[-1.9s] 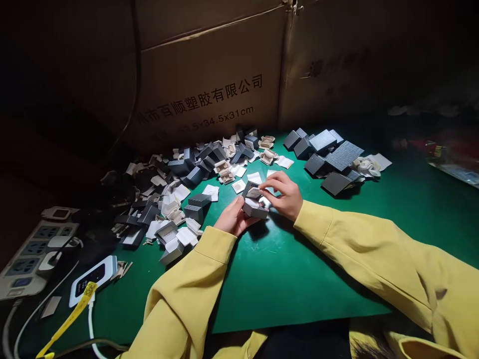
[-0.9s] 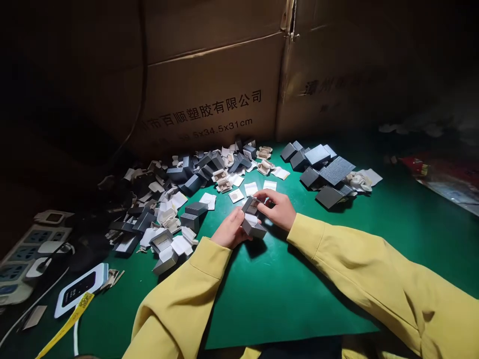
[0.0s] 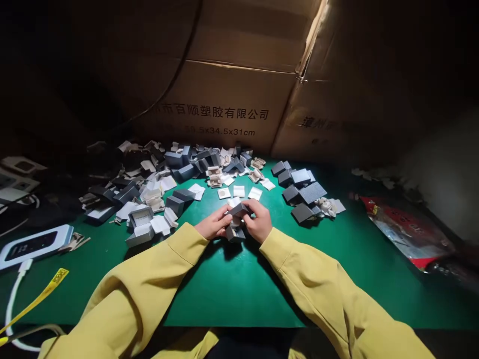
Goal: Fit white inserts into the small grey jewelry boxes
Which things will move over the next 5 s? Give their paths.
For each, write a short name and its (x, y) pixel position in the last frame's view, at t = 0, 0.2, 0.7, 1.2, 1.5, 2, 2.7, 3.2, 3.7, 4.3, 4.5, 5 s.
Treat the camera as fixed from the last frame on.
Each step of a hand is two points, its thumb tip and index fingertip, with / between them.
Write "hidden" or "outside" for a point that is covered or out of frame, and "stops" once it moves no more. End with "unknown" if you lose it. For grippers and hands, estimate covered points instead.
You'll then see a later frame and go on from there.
small grey jewelry box: (237, 222) (223, 203) (203, 190) (196, 189) (195, 189) (200, 188) (217, 200) (214, 199) (214, 200) (216, 203) (215, 200) (222, 204)
left hand: (235, 216)/(236, 215) (215, 196)/(221, 195) (193, 186)/(204, 181) (185, 184)/(199, 180) (185, 184)/(201, 182) (190, 184)/(207, 182) (207, 191)/(224, 190) (205, 190)/(219, 187) (204, 191)/(217, 187) (207, 191)/(221, 191) (205, 190)/(219, 189) (214, 192)/(224, 195)
right hand: (241, 210)/(237, 207) (244, 205)/(245, 190) (215, 176)/(219, 180) (212, 180)/(215, 178) (207, 185)/(210, 181) (211, 185)/(210, 186) (249, 188)/(246, 196) (246, 194)/(242, 190) (237, 209)/(234, 194) (238, 208)/(235, 194) (238, 209)/(235, 195) (238, 212)/(231, 197)

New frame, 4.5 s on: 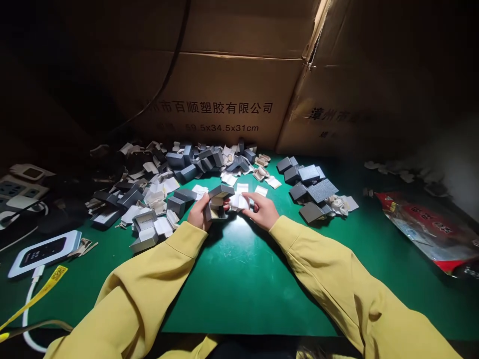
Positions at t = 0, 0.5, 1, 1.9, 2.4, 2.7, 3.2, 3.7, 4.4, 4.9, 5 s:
small grey jewelry box: (219, 202) (226, 205) (227, 206) (231, 202) (230, 202) (230, 201) (230, 202) (235, 211) stops
white folded box insert: (239, 201) (239, 206) (240, 207) (242, 205) (241, 205) (240, 206) (236, 210) (233, 216) (234, 219) (240, 214) (238, 212)
left hand: (208, 193)/(222, 190) (217, 194)/(228, 196) (218, 194)/(232, 194) (238, 212)/(230, 191) (237, 213)/(231, 191) (237, 212)/(231, 190) (230, 206)/(231, 190) (230, 209)/(234, 195) (232, 212)/(236, 195) stops
right hand: (243, 210)/(239, 196) (243, 213)/(236, 199) (239, 214)/(237, 200) (242, 206)/(240, 195) (239, 212)/(237, 202) (238, 213)/(235, 203) (238, 220)/(235, 209) (235, 231)/(234, 220) (236, 231)/(235, 222) (242, 213)/(242, 210) (238, 214)/(240, 208)

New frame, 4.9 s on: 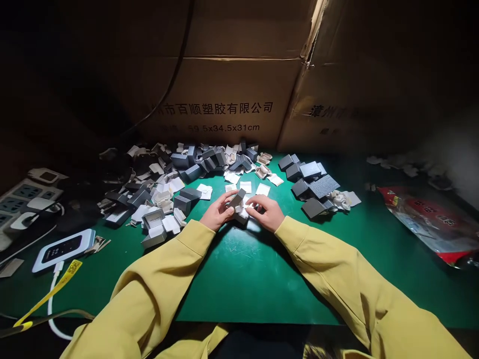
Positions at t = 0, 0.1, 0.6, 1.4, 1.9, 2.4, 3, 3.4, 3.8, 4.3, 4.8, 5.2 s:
white folded box insert: (243, 210) (241, 209) (244, 205) hidden hidden (239, 207) (245, 215) (243, 217) (241, 217) (241, 215) (243, 219) (242, 222)
left hand: (237, 208)/(238, 191) (237, 208)/(238, 191) (237, 205)/(237, 191) (238, 206)/(238, 191) (237, 205)/(236, 192) (230, 203)/(234, 189) (239, 205)/(241, 201) (241, 208)/(244, 204) (241, 209)/(242, 202) (241, 207)/(237, 206) (243, 211)/(234, 216) (243, 212)/(237, 207)
right hand: (245, 209)/(245, 207) (242, 211)/(243, 205) (244, 207)/(242, 201) (241, 210)/(234, 205) (238, 214)/(231, 205) (249, 196)/(246, 198) (244, 205)/(248, 211) (244, 204)/(245, 206) (243, 205)/(243, 206) (243, 206)/(244, 209) (247, 207)/(247, 201) (245, 209)/(245, 206)

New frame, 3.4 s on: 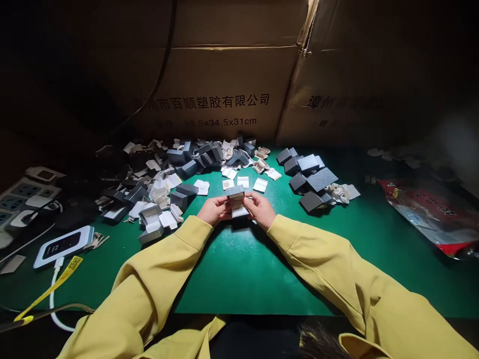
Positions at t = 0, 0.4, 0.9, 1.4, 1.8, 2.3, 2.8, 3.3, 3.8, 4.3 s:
left hand: (237, 203)/(240, 199) (237, 203)/(239, 197) (237, 201)/(234, 201) (239, 206)/(231, 211) (239, 206)/(234, 202) (234, 208)/(231, 207) (238, 207)/(236, 202) (237, 201)/(239, 200) (238, 207)/(236, 204) (238, 203)/(234, 193)
right hand: (240, 199)/(242, 201) (239, 200)/(239, 201) (239, 201)/(240, 204) (243, 202)/(243, 196) (242, 204)/(242, 201) (238, 208)/(237, 204) (242, 206)/(242, 203) (243, 199)/(246, 194) (246, 194)/(248, 195) (247, 191)/(247, 187)

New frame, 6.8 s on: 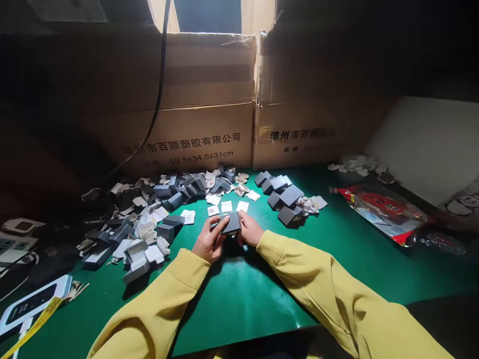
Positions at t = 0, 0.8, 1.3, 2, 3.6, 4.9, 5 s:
small grey jewelry box: (231, 223) (315, 218) (313, 224) stops
small grey jewelry box: (170, 227) (170, 227) (170, 227) hidden (226, 224) (231, 228) (230, 229)
left hand: (222, 235)/(229, 217) (316, 230)/(316, 223) (305, 247)/(326, 234) (183, 218)/(171, 206) (217, 219)/(229, 216) (226, 221)/(231, 215) (225, 221)/(230, 215)
right hand: (230, 222)/(233, 222) (321, 227)/(315, 215) (338, 219)/(334, 202) (232, 213)/(231, 212) unknown

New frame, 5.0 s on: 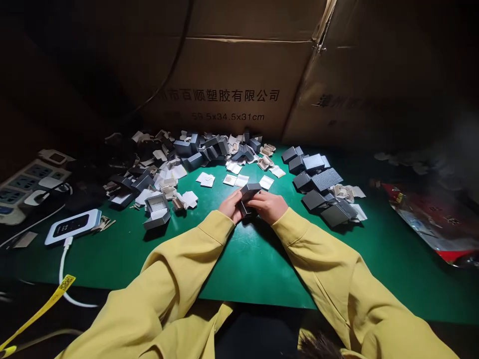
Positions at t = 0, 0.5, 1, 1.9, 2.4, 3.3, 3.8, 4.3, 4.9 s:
small grey jewelry box: (248, 199) (245, 197) (249, 197) (250, 199) (252, 198) (159, 211) (178, 210) (192, 196) (192, 196)
grey jewelry box with white lining: (157, 211) (157, 211) (157, 211) (157, 211) (157, 211) (128, 219) (144, 211) (195, 198) (236, 188)
small white insert piece: hidden hidden hidden hidden hidden hidden hidden (247, 182) (256, 189)
left hand: (243, 191)/(250, 186) (238, 190)/(248, 189) (242, 190)/(249, 187) (247, 197)/(253, 188) (251, 196)/(253, 186) (115, 223)/(120, 221) (132, 215)/(139, 204) unknown
right hand: (253, 203)/(244, 206) (250, 203)/(241, 201) (247, 197)/(251, 203) (248, 200)/(254, 203) (250, 200)/(253, 201) (162, 211)/(162, 210) (178, 210)/(179, 212) (252, 187)/(247, 182) (260, 190)/(256, 187)

